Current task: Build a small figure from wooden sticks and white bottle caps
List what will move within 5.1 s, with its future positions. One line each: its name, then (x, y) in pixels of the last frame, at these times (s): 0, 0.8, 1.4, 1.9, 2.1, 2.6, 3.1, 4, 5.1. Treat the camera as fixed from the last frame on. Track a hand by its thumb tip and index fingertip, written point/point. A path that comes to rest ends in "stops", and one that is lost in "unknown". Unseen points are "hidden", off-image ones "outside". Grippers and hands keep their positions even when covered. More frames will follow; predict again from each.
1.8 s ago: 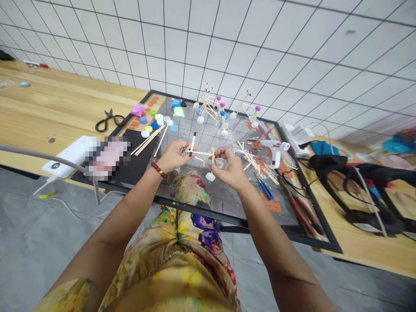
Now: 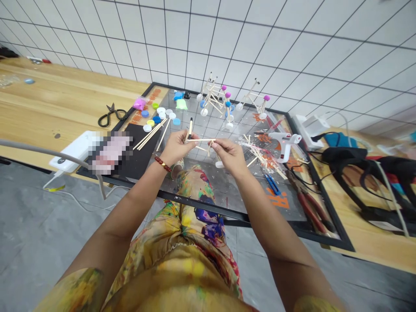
left hand: (198, 142)/(197, 140) (198, 143)/(196, 137) (193, 141)/(189, 125) (209, 154)/(215, 146) (206, 147)/(214, 140) (207, 145)/(211, 143) (208, 144)/(213, 141) (209, 142)/(215, 135) (211, 140)/(217, 136)

